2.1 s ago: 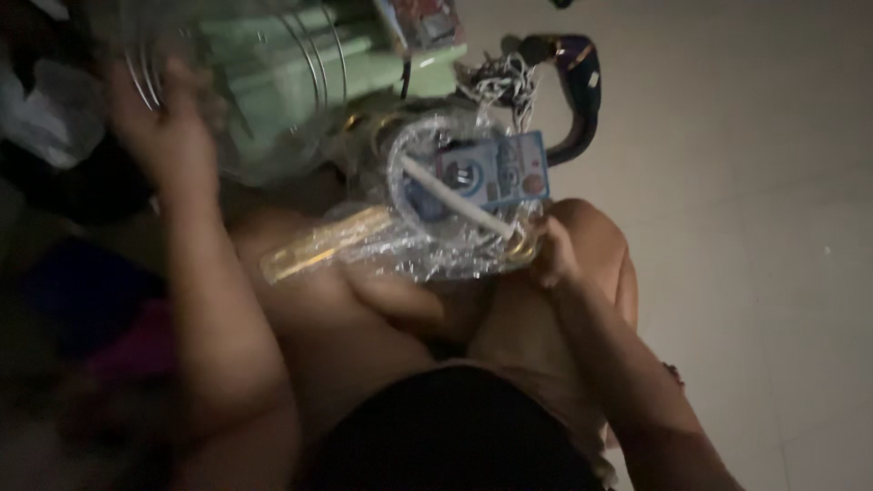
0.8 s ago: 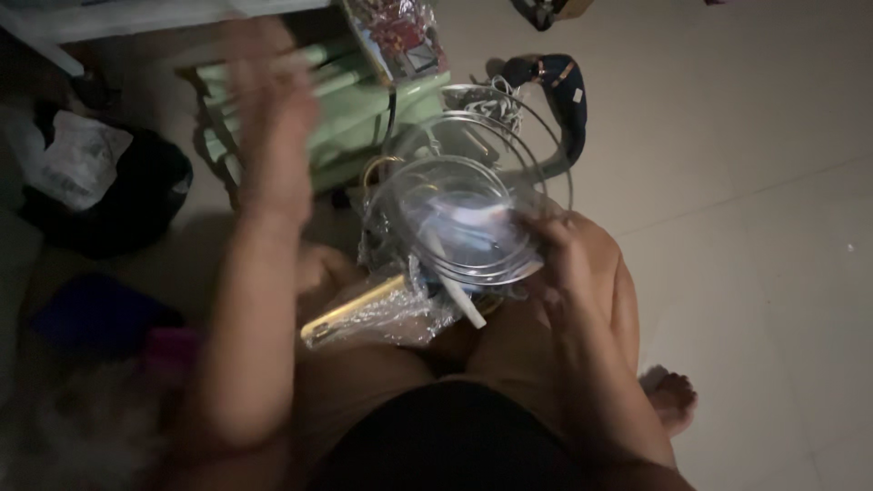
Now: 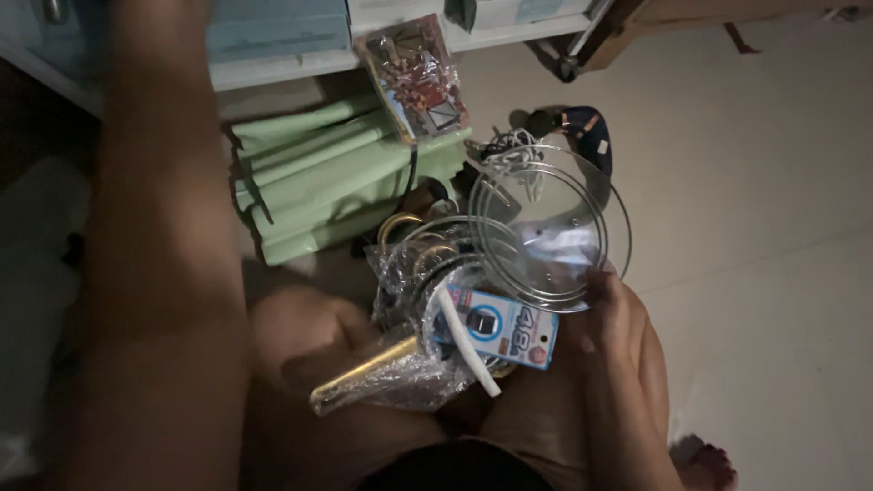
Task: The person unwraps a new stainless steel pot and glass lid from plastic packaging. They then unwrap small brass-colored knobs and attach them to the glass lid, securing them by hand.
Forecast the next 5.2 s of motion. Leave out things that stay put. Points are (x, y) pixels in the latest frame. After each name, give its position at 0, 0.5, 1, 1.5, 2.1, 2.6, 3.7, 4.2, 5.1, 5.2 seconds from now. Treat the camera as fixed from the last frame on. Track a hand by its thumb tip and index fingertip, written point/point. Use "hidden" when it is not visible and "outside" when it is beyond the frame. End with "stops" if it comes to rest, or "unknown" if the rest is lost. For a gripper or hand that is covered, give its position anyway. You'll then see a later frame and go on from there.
large steel pot with gold handles: (447, 293) (462, 302) (455, 294) (463, 286) (450, 253) (443, 234) (442, 251) (439, 229) (456, 251) (456, 251)
plastic-wrapped steel pot: (450, 303) (480, 315) (480, 295) (487, 274) (464, 247) (455, 230) (452, 244) (447, 224) (464, 246) (464, 246)
plastic-wrapped saucepan with long gold handle: (467, 314) (487, 324) (482, 309) (502, 262) (470, 234) (456, 220) (457, 221) (458, 210) (458, 232) (458, 232)
large glass lid: (552, 229) (557, 189) (572, 224) stops
stack of smaller glass lids: (542, 235) (551, 192) (577, 217) stops
blue retail card package: (502, 327) (513, 343) (502, 321) (526, 240) (487, 222) (470, 206) (482, 206) (486, 203) (471, 217) (471, 217)
white tube: (467, 344) (478, 361) (473, 339) (522, 262) (478, 246) (463, 239) (474, 229) (477, 226) (463, 249) (466, 248)
left hand: outside (460, 253)/(462, 220) (406, 224)/(405, 218) (389, 212)/(387, 222) (373, 200)/(372, 206) (368, 206)/(368, 204) (354, 232)/(342, 213) (361, 211)/(349, 204) (417, 246)/(392, 202) (442, 300)/(427, 234)
right hand: (598, 271)/(576, 258) (576, 223)/(564, 225) (549, 301)/(560, 303) (560, 254)/(541, 263) (529, 222)/(524, 221) (509, 216)/(510, 194) (510, 218)/(490, 209) (513, 204)/(502, 198) (534, 228)/(538, 209) (481, 265)/(498, 229)

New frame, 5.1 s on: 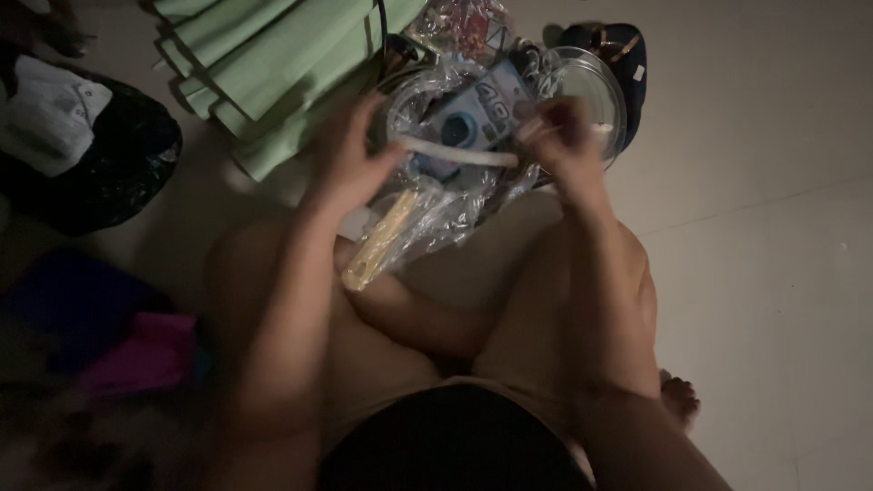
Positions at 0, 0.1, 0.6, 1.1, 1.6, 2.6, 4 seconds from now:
blue retail card package: (471, 117) (471, 117) (468, 123) (630, 90) (613, 106) (491, 131) (542, 108)
white tube: (458, 154) (462, 154) (457, 116) (666, 74) (633, 84) (504, 98) (535, 156)
bag of brass knobs: hidden hidden hidden (463, 143) (471, 150) (416, 79) (439, 112)
left hand: (410, 150)/(380, 101) (438, 207)/(420, 138) (413, 212)/(413, 154) (414, 159)/(423, 137) (465, 160)/(459, 131) (400, 100)/(385, 60) (423, 126)/(411, 104)
right hand: (535, 130)/(539, 109) (478, 171)/(496, 131) (488, 135)/(500, 124) (658, 107)/(684, 114) (629, 123)/(657, 121) (522, 138)/(537, 127) (582, 161)/(606, 152)

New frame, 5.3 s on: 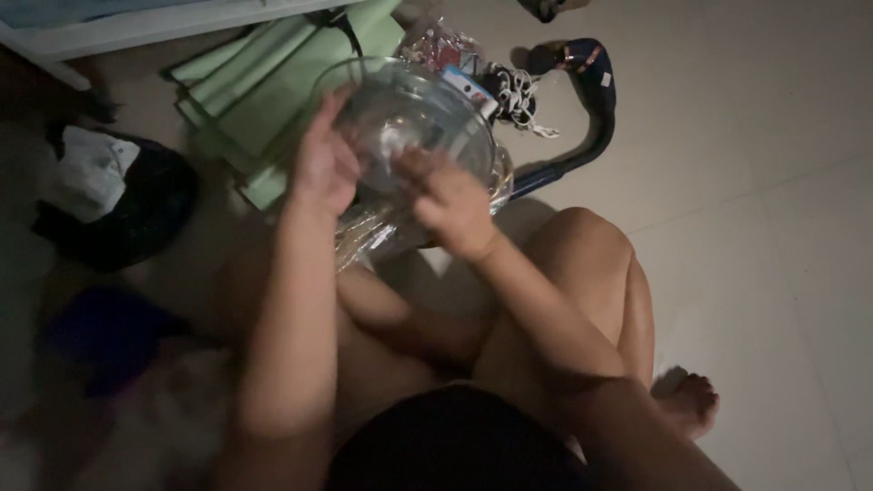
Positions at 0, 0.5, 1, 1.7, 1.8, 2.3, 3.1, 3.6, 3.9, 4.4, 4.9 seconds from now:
plastic-wrapped saucepan with long gold handle: (420, 157) (420, 157) (420, 157) (420, 157) (420, 157) (420, 157) (442, 158) (471, 116) (467, 96) (448, 147) (450, 151)
large glass lid: (405, 130) (414, 139) (427, 141) (342, 117) (344, 116) (398, 105) (412, 115) (435, 59) (432, 41) (375, 96) (378, 111)
stack of smaller glass lids: (413, 136) (423, 151) (427, 154) (358, 128) (362, 127) (404, 133) (420, 133) (452, 78) (448, 60) (402, 106) (395, 111)
blue retail card package: (464, 95) (464, 95) (464, 95) (464, 95) (464, 95) (464, 95) (489, 118) hidden hidden hidden hidden
white tube: (467, 153) (467, 153) (467, 153) (467, 153) (467, 153) (467, 153) hidden hidden hidden (477, 124) (471, 130)
bag of brass knobs: hidden (404, 142) (404, 142) (404, 142) (404, 142) (404, 142) (426, 144) (462, 72) (442, 97) (418, 125) (416, 138)
left hand: (325, 95)/(358, 90) (345, 128)/(362, 108) (353, 123)/(375, 128) (271, 132)/(288, 130) (284, 139)/(301, 132) (337, 139)/(362, 137) (348, 128)/(371, 133) (361, 50)/(387, 56) (376, 38)/(398, 39) (337, 119)/(361, 124) (341, 136)/(369, 138)
right hand: (411, 197)/(418, 197) (469, 147)/(500, 115) (498, 144)/(506, 122) (498, 160)/(515, 154) (498, 159)/(516, 155) (479, 158)/(505, 150) (486, 166)/(507, 154) (536, 101)/(543, 96) (523, 100)/(518, 79) (516, 156)/(523, 160) (502, 147)/(517, 162)

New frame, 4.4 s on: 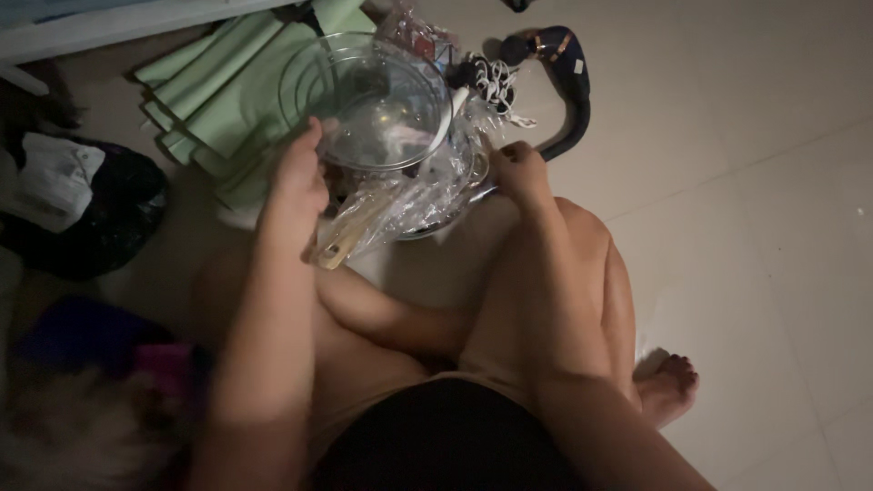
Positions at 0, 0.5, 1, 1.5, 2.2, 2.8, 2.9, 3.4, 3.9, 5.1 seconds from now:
large steel pot with gold handles: (412, 170) (412, 170) (412, 170) (412, 170) (412, 170) (412, 170) (412, 170) (412, 170) (412, 170) (389, 165)
plastic-wrapped steel pot: (420, 166) (420, 166) (420, 166) (420, 166) (390, 174) (397, 183) (393, 184) (411, 161) stops
plastic-wrapped saucepan with long gold handle: (420, 145) (423, 148) (437, 101) (549, 106) (533, 106) stops
large glass lid: (348, 98) (352, 112) (360, 46) (270, 83) (248, 98) (280, 92) (285, 91) (310, 100) (281, 94) (232, 101)
stack of smaller glass lids: (375, 106) (370, 112) (380, 48) (277, 87) (252, 106) (284, 102) (290, 101) (323, 118) (285, 104) (240, 106)
white tube: (447, 120) (442, 126) (472, 62) (592, 113) (582, 120) stops
bag of brass knobs: (389, 123) (388, 136) (482, 101) (545, 78) (552, 66) stops
left hand: (312, 122)/(336, 126) (317, 139)/(346, 141) (320, 66)/(356, 63) (233, 148)/(250, 126) (196, 159)/(219, 131) (227, 150)/(248, 127) (232, 146)/(257, 126) (264, 153)/(285, 134) (250, 153)/(277, 138) (323, 141)/(320, 143)
right hand: (492, 153)/(499, 157) (477, 144)/(493, 159) (517, 109)/(493, 114) (577, 155)/(566, 148) (471, 165)/(498, 149) (469, 177)/(477, 154) (450, 188)/(452, 161) (383, 222)/(382, 217) (394, 218)/(410, 203) (394, 205)/(398, 210)

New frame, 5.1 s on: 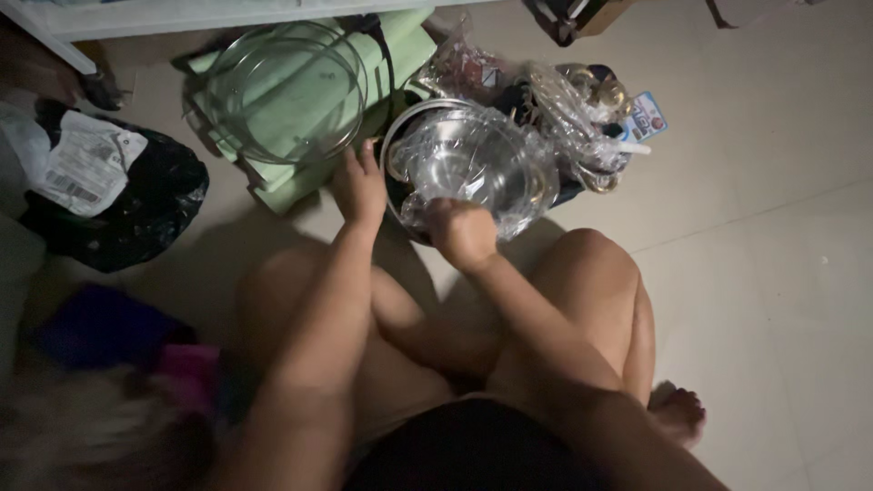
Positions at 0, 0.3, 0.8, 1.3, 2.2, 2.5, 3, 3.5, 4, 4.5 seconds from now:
large steel pot with gold handles: (453, 172) (449, 180) (439, 185) (454, 182) stops
plastic-wrapped steel pot: (476, 170) (478, 178) (554, 128) (657, 90) (672, 113) stops
large glass lid: (284, 93) (284, 93) (284, 93) (284, 93) (326, 92) (440, 152) (445, 158) (454, 148) (493, 157) (488, 171)
stack of smaller glass lids: (291, 100) (291, 100) (291, 100) (291, 100) (332, 106) (436, 164) (418, 160) (372, 152) (450, 175) (405, 179)
left hand: (367, 143)/(358, 145) (369, 145)/(365, 150) (353, 157)/(344, 168) (284, 143)/(306, 153) (329, 153)/(335, 146) (396, 191)/(399, 182) (349, 149)/(358, 147) (344, 146)/(345, 155) (407, 178)/(396, 150) (381, 168)/(350, 141)
right hand: (433, 212)/(436, 217) (430, 217)/(439, 219) (612, 160)/(603, 162) (618, 127)/(619, 126) (513, 144)/(533, 116) (502, 157)/(513, 144) (504, 171)/(500, 178) (520, 171)/(511, 164) (552, 179)/(545, 175) (558, 185)/(552, 186)

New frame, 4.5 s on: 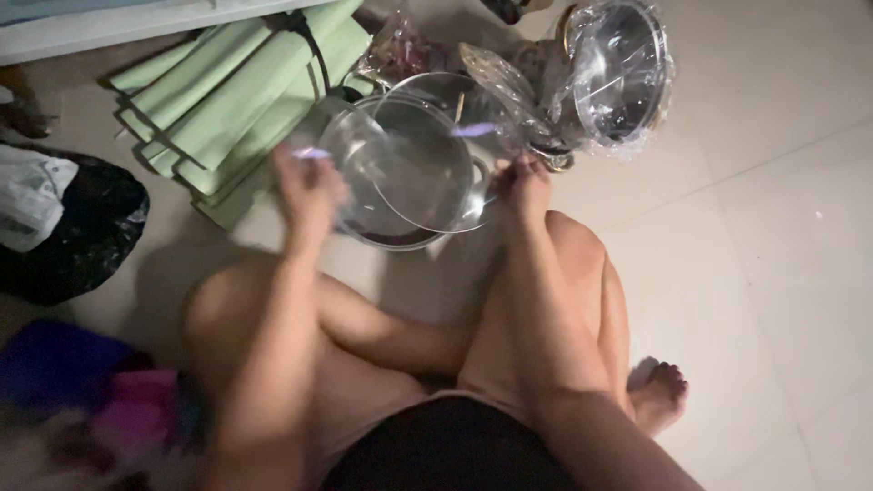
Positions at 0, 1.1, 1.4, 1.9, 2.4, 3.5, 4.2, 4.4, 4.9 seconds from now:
large steel pot with gold handles: (398, 173) (398, 173) (398, 173) (398, 173) (398, 173) (405, 186) (400, 191) stops
large glass lid: (447, 153) (399, 168) (396, 167) (396, 167) (396, 167) (405, 187) (400, 191) stops
stack of smaller glass lids: (352, 170) (244, 129) (227, 129) (452, 135) (560, 149) (511, 116) (516, 110) (412, 170) (381, 177)
left hand: (326, 161)/(293, 138) (207, 161)/(197, 158) (193, 162)/(176, 160) (395, 149)/(382, 125) (371, 158)/(353, 134) (332, 165)/(323, 171) (356, 168)/(325, 141) (312, 154)/(360, 145) (329, 167)/(338, 158)
right hand: (523, 158)/(517, 160) (409, 179)/(412, 151) (481, 155)/(494, 143) (519, 131)/(516, 128) (588, 132)/(589, 114) (539, 128)/(550, 106) (551, 132)/(559, 106) (472, 182)/(472, 181) (393, 242)/(365, 220)

